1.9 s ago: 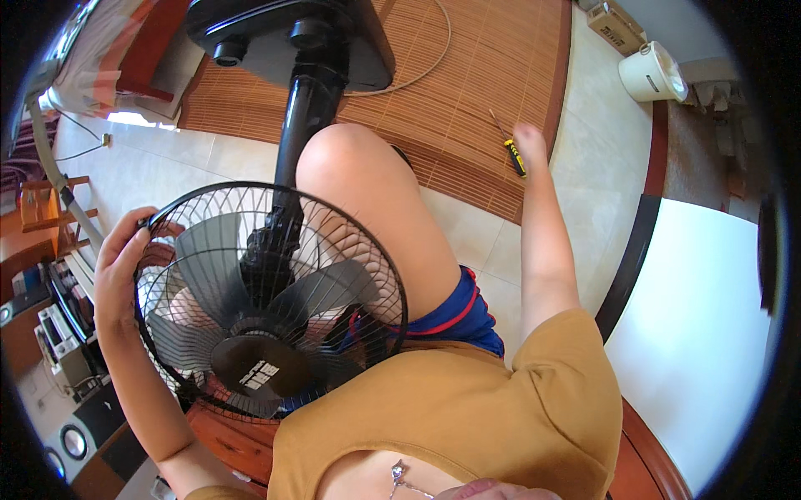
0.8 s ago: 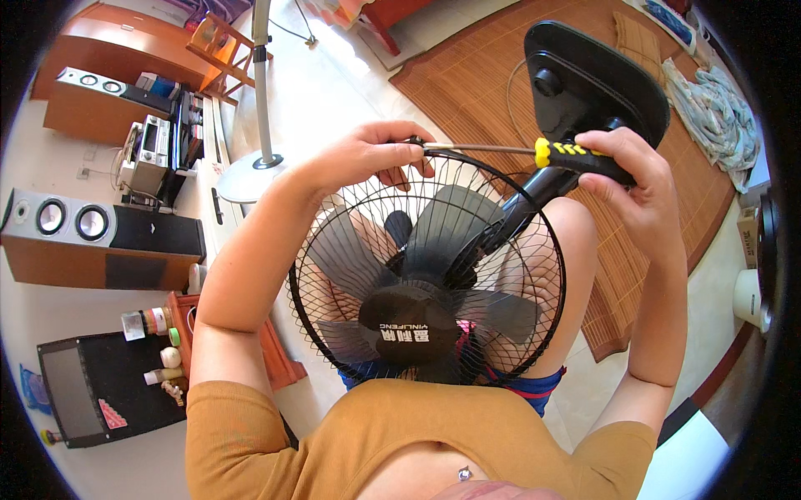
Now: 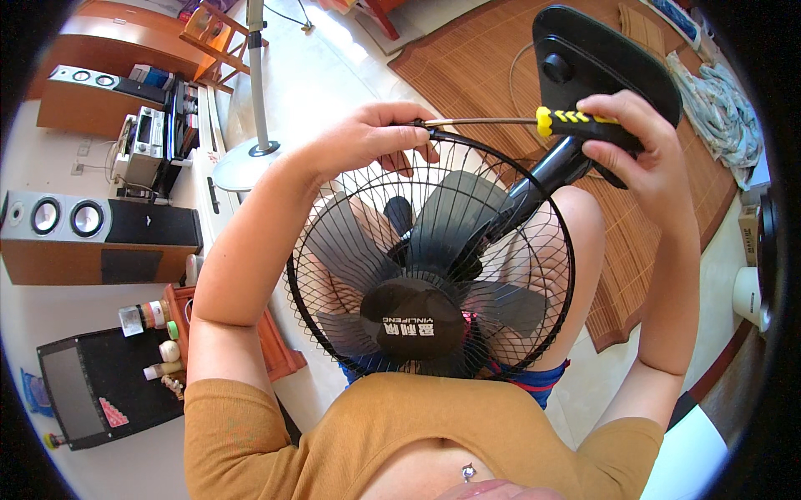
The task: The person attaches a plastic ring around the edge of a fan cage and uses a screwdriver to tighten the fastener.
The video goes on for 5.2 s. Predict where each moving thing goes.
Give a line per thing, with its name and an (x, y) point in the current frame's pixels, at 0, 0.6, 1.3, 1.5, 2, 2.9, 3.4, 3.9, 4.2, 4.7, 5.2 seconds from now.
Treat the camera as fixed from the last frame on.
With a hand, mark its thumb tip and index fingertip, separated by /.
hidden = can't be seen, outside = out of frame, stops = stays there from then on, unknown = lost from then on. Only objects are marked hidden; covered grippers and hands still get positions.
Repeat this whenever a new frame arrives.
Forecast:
black electric fan: (444, 246) (438, 248) (440, 248) (438, 248) (439, 248) (438, 249) stops
yellow and black screwdriver: (547, 121) (539, 112) (541, 119) (539, 110) (540, 114) (542, 105) (536, 115) (535, 120) (533, 128) (542, 120) (540, 121)
left hand: (428, 134)/(437, 136) (399, 67)/(434, 113) (405, 69)/(428, 125) (407, 72)/(429, 126) (408, 71)/(435, 123) (414, 74)/(437, 121) (410, 78)/(435, 126) (410, 80)/(433, 127) (407, 81)/(432, 130) (413, 77)/(439, 128) (405, 74)/(435, 119)
right hand: (592, 145)/(588, 109) (585, 135)/(575, 97) (599, 131)/(596, 93) (599, 95)/(590, 82) (611, 106)/(601, 91) (602, 104)/(595, 83) (607, 94)/(583, 100) (612, 119)/(594, 109) (611, 120)/(586, 117) (625, 117)/(597, 98) (604, 118)/(589, 109)

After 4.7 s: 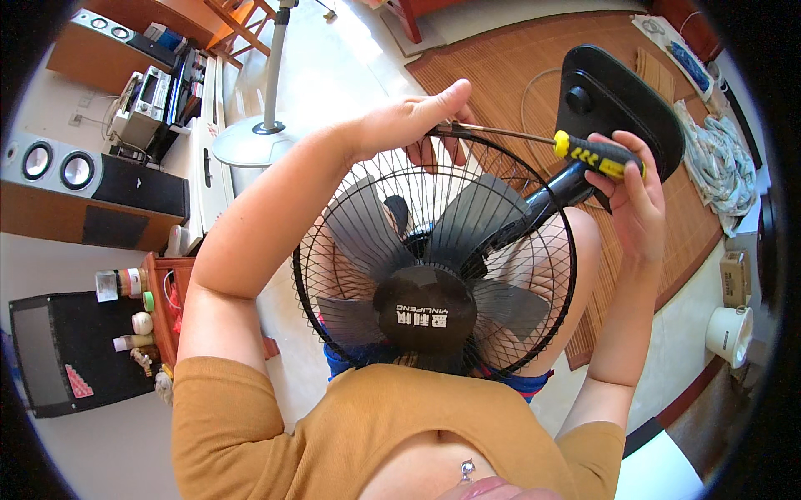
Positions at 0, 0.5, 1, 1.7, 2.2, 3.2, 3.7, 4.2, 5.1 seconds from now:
black electric fan: (448, 245) (450, 244) (447, 246) (434, 250) (433, 251) (420, 264) (428, 261) (438, 254) (430, 253)
yellow and black screwdriver: (563, 144) (559, 144) (561, 140) (562, 142) (579, 137) (579, 121) (582, 112) (579, 113) (548, 130)
left hand: (467, 81)/(470, 133) (461, 77)/(467, 124) (456, 75)/(472, 102) (455, 66)/(476, 99) (482, 72)/(484, 107) (458, 75)/(478, 119) (471, 66)/(483, 113) (464, 54)/(477, 93) (445, 50)/(476, 98)
right hand: (637, 153)/(613, 133) (617, 151)/(603, 141) (635, 146)/(616, 130) (627, 147)/(609, 131) (636, 156)/(617, 136) (636, 139)/(621, 107) (645, 127)/(627, 98) (640, 123)/(623, 102) (623, 136)/(598, 121)

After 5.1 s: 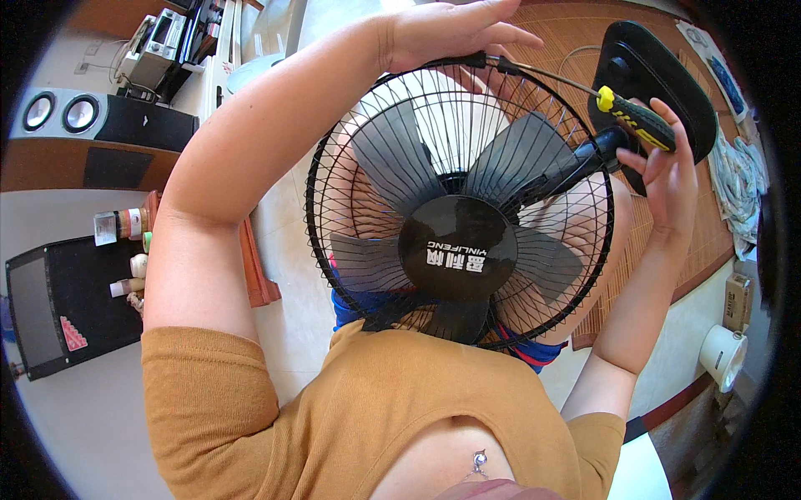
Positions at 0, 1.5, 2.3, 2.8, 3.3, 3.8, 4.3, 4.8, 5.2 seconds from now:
left hand: outside/(539, 48) outside/(531, 37) outside/(536, 47) outside/(533, 39) (476, 7)/(493, 29) (450, 43)/(480, 49) (452, 46)/(484, 50) (449, 48)/(479, 47) (449, 51)/(476, 48)
right hand: (680, 126)/(655, 105) (677, 133)/(660, 115) (681, 122)/(655, 104) (670, 121)/(644, 117) (670, 125)/(640, 121) (673, 126)/(655, 108) (660, 145)/(644, 127) (653, 140)/(643, 122) (661, 138)/(652, 115)

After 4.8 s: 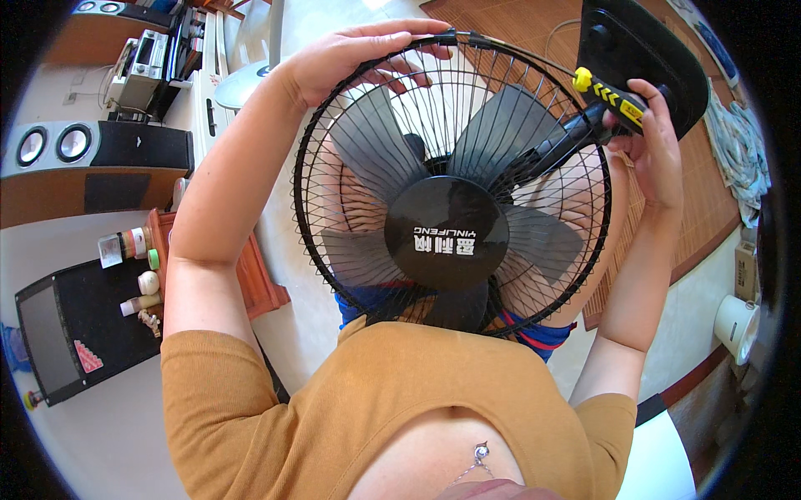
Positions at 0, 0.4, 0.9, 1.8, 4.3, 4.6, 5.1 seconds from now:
black electric fan: (464, 179) (460, 181) (461, 181) (461, 191) (451, 193) (433, 187) (424, 187)
yellow and black screwdriver: (583, 80) (583, 72) (588, 68) (606, 62) hidden (629, 82) (629, 84)
left hand: (410, 37)/(444, 31) (410, 40)/(441, 33) (414, 39)/(447, 34) (424, 33)/(450, 27) (376, 26)/(409, 31) (314, 132)/(337, 111) (318, 128)/(333, 111)
right hand: (638, 103)/(626, 86) (646, 100)/(634, 78) (659, 93)/(640, 75) (660, 93)/(648, 75) unknown

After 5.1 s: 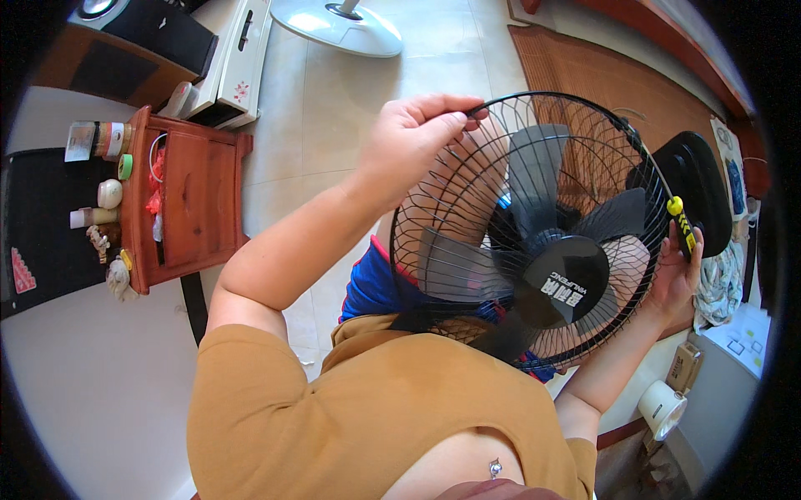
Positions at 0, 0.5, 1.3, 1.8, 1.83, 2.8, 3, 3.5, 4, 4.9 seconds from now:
black electric fan: (544, 231) (558, 228) (559, 237) (555, 234) (558, 237) (568, 230) stops
yellow and black screwdriver: (675, 206) (662, 190) (662, 195) (651, 185) (657, 186) (656, 192) (662, 193) (660, 183) (659, 181) (668, 188)
left hand: (463, 115)/(479, 105) (534, 74)/(551, 84) (591, 87)/(599, 98) (585, 88)/(593, 96) (585, 87)/(595, 97) (594, 103)/(609, 107) stops
right hand: (698, 252)/(694, 227) (698, 230)/(685, 211) (699, 223)/(691, 210) (697, 232)/(690, 217) (694, 236)/(690, 217) (691, 234)/(684, 215) (693, 235)/(692, 214) (688, 218)/(685, 201) (694, 219)/(683, 200) (707, 235)/(698, 211)

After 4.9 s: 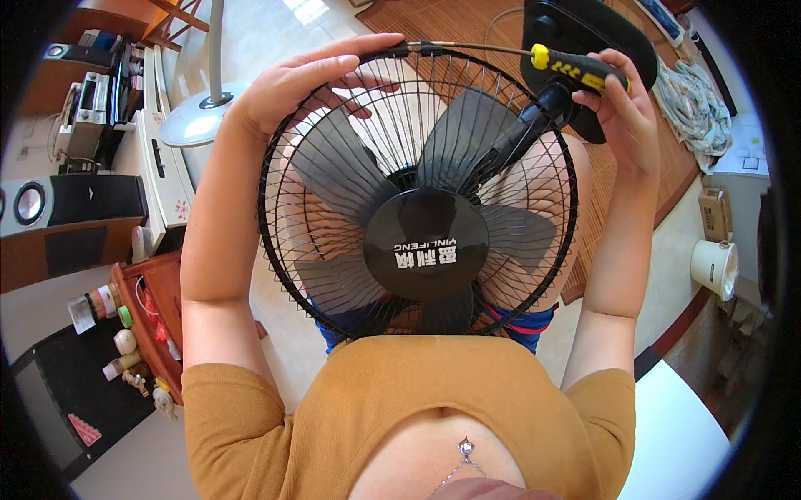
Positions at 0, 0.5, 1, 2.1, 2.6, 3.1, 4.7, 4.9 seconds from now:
black electric fan: (432, 186) (434, 186) (430, 188) (423, 188) (428, 185) (459, 191) (430, 189) (422, 191)
yellow and black screwdriver: (541, 56) (537, 53) (542, 55) (549, 48) (554, 57) (533, 72) (548, 57) (548, 55)
right hand: (619, 70)/(595, 53) (603, 59)/(580, 51) (607, 64)/(592, 56) (596, 80)/(596, 50) (590, 91)/(587, 56) (580, 102)/(571, 65) (642, 79)/(618, 45) (632, 74)/(609, 47)

